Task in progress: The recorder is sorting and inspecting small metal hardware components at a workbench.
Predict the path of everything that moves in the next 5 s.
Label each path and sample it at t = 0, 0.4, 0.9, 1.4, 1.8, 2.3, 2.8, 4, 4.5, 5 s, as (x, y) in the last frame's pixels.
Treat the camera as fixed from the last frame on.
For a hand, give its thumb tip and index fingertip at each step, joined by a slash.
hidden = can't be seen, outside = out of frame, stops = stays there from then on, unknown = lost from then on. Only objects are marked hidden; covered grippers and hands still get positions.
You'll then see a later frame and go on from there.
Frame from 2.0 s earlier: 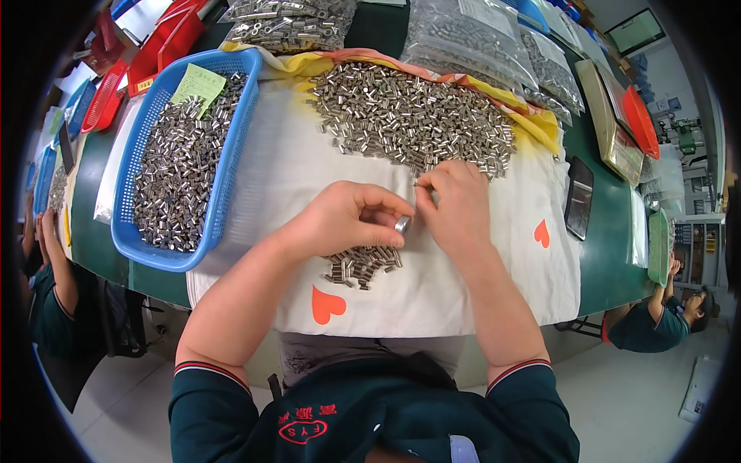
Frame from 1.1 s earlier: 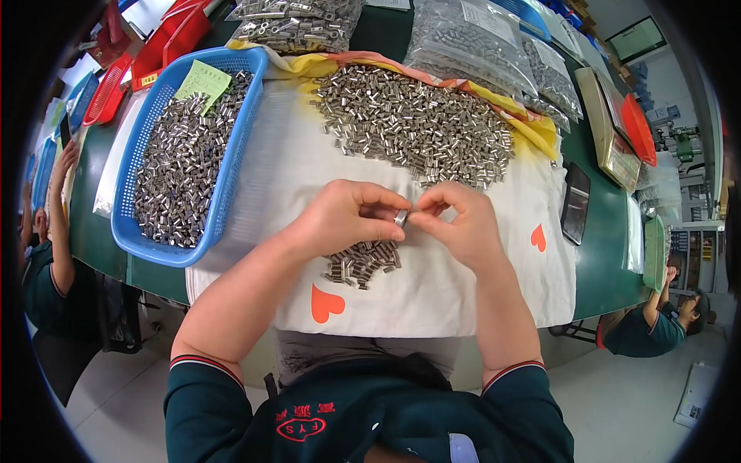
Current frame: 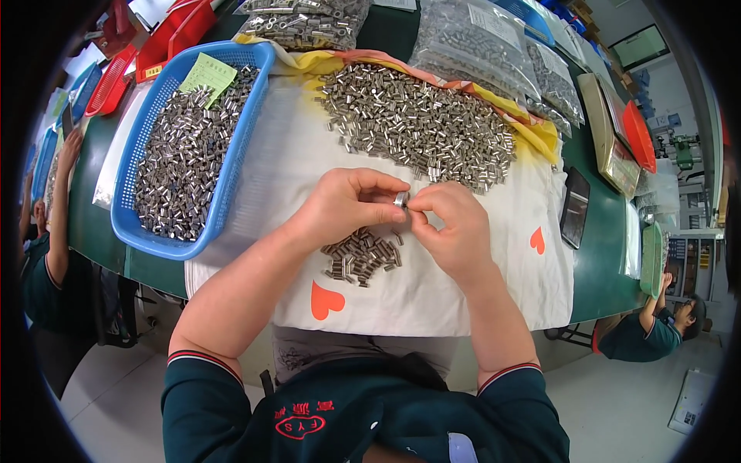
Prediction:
silver ring gauge: (401, 200) (400, 211) (405, 223) (399, 200) (403, 204) (401, 206) (400, 212) (403, 223) (404, 217) (401, 200)
small metal sleeve: hidden hidden (434, 193) (420, 202) (415, 206) (408, 211) hidden hidden hidden hidden
left hand: (400, 214)/(405, 190) (400, 223)/(403, 200) (404, 242)/(408, 215) (400, 216)/(406, 192) (399, 218)/(403, 194) (400, 221)/(404, 199) (396, 228)/(404, 204) (399, 240)/(404, 214) (403, 235)/(408, 210) (398, 216)/(404, 191)
right hand: (416, 212)/(418, 206) (418, 213)/(420, 206) (434, 209)/(433, 205) (427, 208)/(428, 201) (416, 214)/(418, 209) (412, 216)/(416, 209) (437, 200)/(444, 198) (444, 192)/(445, 185) (435, 190)/(435, 186) (416, 213)/(417, 205)

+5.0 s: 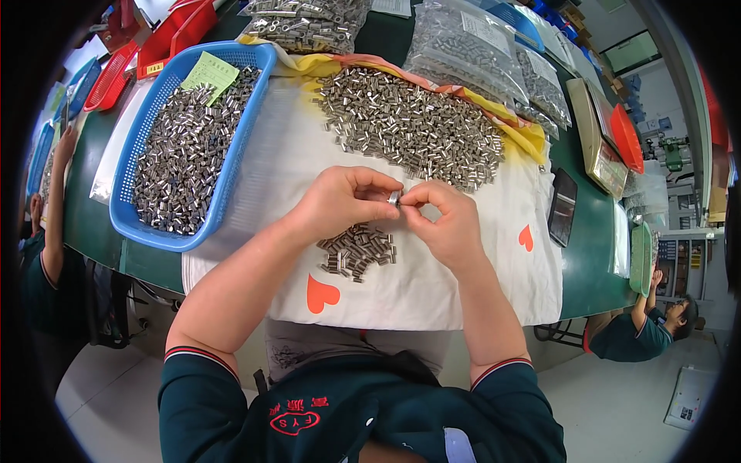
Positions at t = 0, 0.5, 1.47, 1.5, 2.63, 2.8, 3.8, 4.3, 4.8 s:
right hand: (409, 210)/(410, 202) (407, 212)/(408, 204) (413, 188)/(415, 185) (413, 189)/(415, 185) (423, 198)/(424, 190) (435, 188)/(440, 186) (406, 207)/(407, 201) (447, 197)/(449, 188) (427, 200)/(428, 198)

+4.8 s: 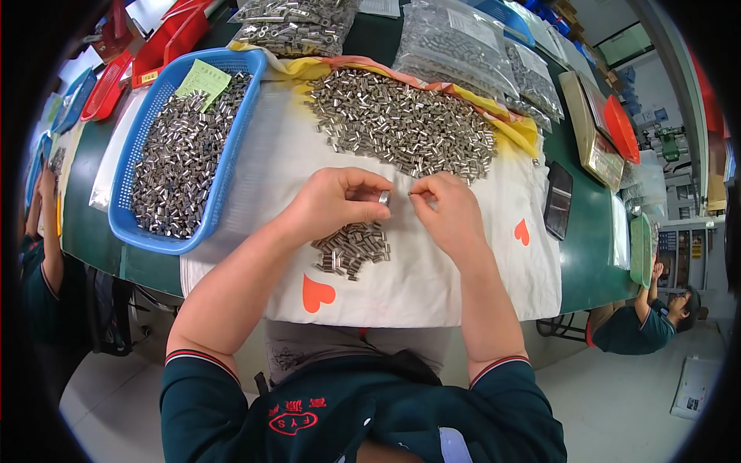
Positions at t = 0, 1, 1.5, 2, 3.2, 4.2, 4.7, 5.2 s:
silver ring gauge: (383, 198) (392, 240) (389, 254) (382, 239) (383, 205) (384, 197) (385, 198) (380, 215)
left hand: (382, 213)/(387, 190) (389, 254)/(397, 228) (381, 269)/(390, 246) (376, 258)/(388, 235) (382, 219)/(386, 197) (383, 211)/(385, 190) (380, 211)/(385, 189) (378, 227)/(383, 204)
right hand: (419, 197)/(421, 195) (430, 187)/(454, 141) (383, 158)/(393, 112) (431, 157)/(429, 140) (399, 214)/(399, 202) (394, 208)/(398, 203) (396, 207)/(400, 202) (405, 193)/(403, 189)

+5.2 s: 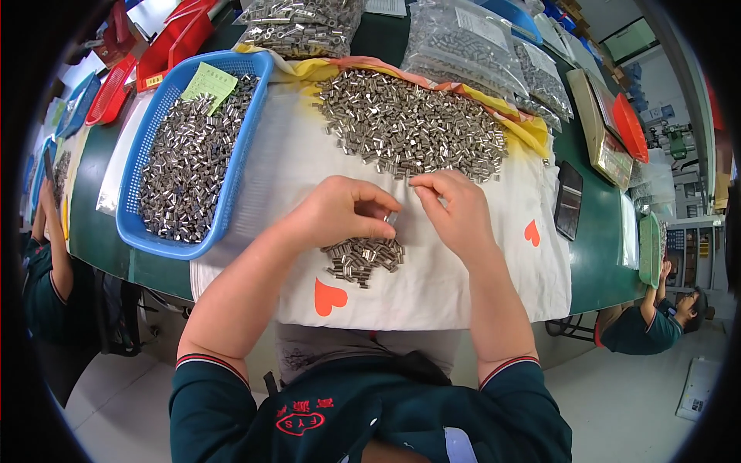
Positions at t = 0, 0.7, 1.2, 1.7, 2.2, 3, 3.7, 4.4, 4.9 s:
silver ring gauge: (390, 218) (380, 183) (387, 190) (389, 227) (387, 229) (385, 191) (390, 205) (390, 195) (387, 197)
left hand: (389, 229)/(393, 206) (379, 194)/(383, 173) (385, 202)/(389, 182) (384, 246)/(391, 224) (382, 244)/(392, 223) (385, 204)/(389, 182) (386, 220)/(393, 198) (387, 208)/(390, 187) (385, 211)/(386, 190)
right hand: (415, 195)/(413, 191) (398, 193)/(394, 186) (401, 200)/(402, 193) (386, 174)/(388, 172) (383, 182)/(386, 181) (399, 201)/(400, 192) (415, 191)/(416, 189) (401, 206)/(404, 200) (403, 205)/(401, 199)

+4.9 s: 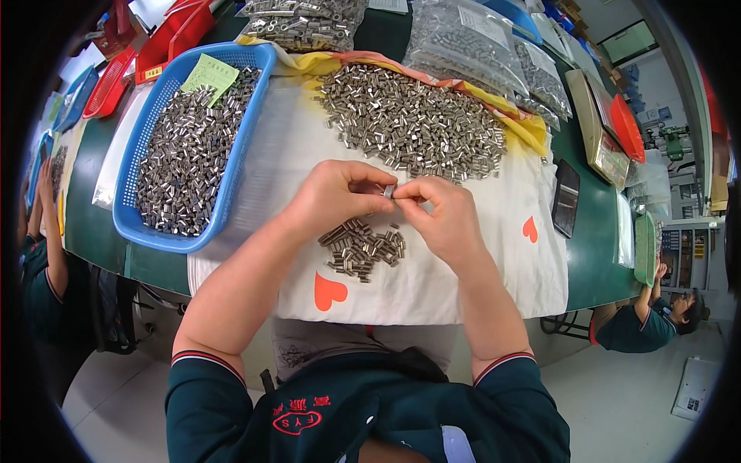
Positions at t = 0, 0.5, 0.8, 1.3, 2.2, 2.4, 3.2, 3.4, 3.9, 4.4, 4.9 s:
silver ring gauge: (389, 191) (398, 220) (393, 207) (391, 188) (389, 198) (390, 189) (395, 203) (388, 183) (390, 187) (391, 200) (390, 197)
left hand: (387, 205)/(388, 184) (391, 235)/(397, 209) (390, 226)/(397, 204) (388, 201)/(393, 179) (386, 214)/(393, 192) (389, 203)/(394, 182) (390, 214)/(395, 192) (387, 193)/(392, 178) (389, 201)/(395, 177) (389, 214)/(397, 189) (387, 213)/(397, 188)
right hand: (405, 199)/(403, 194) (426, 179)/(431, 174) (415, 183)/(417, 183) (404, 201)/(407, 196) (417, 188)/(422, 189) (414, 194)/(416, 193) (422, 189)/(420, 182) (419, 176)/(420, 171) (406, 199)/(406, 191) (402, 204)/(409, 197) (409, 177)/(409, 171)

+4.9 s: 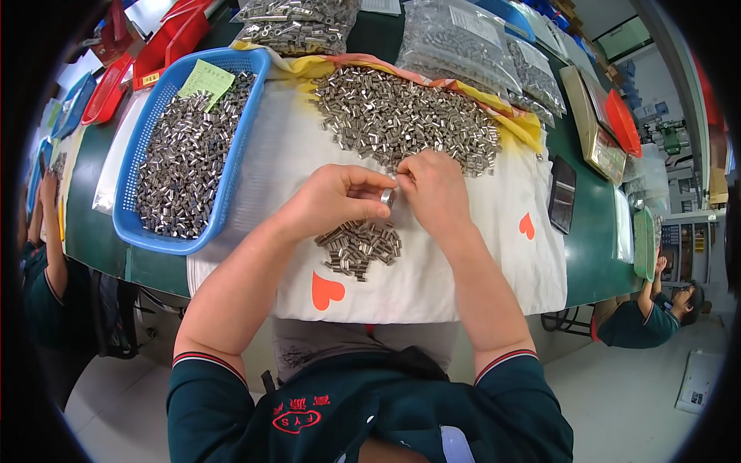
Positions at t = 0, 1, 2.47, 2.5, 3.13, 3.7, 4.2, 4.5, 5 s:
left hand: (383, 213)/(394, 188) (382, 201)/(390, 177) (381, 201)/(388, 175) (381, 201)/(389, 174) (382, 205)/(390, 177) (382, 205)/(392, 178) (383, 207)/(390, 180) (383, 207)/(388, 182) (381, 198)/(386, 172)
right hand: (405, 176)/(406, 171) (398, 201)/(399, 195) (403, 197)/(403, 192) (404, 197)/(404, 191) (404, 199)/(403, 194) (407, 200)/(403, 194) (402, 203)/(403, 198) (402, 201)/(405, 198) (401, 194)/(404, 189)

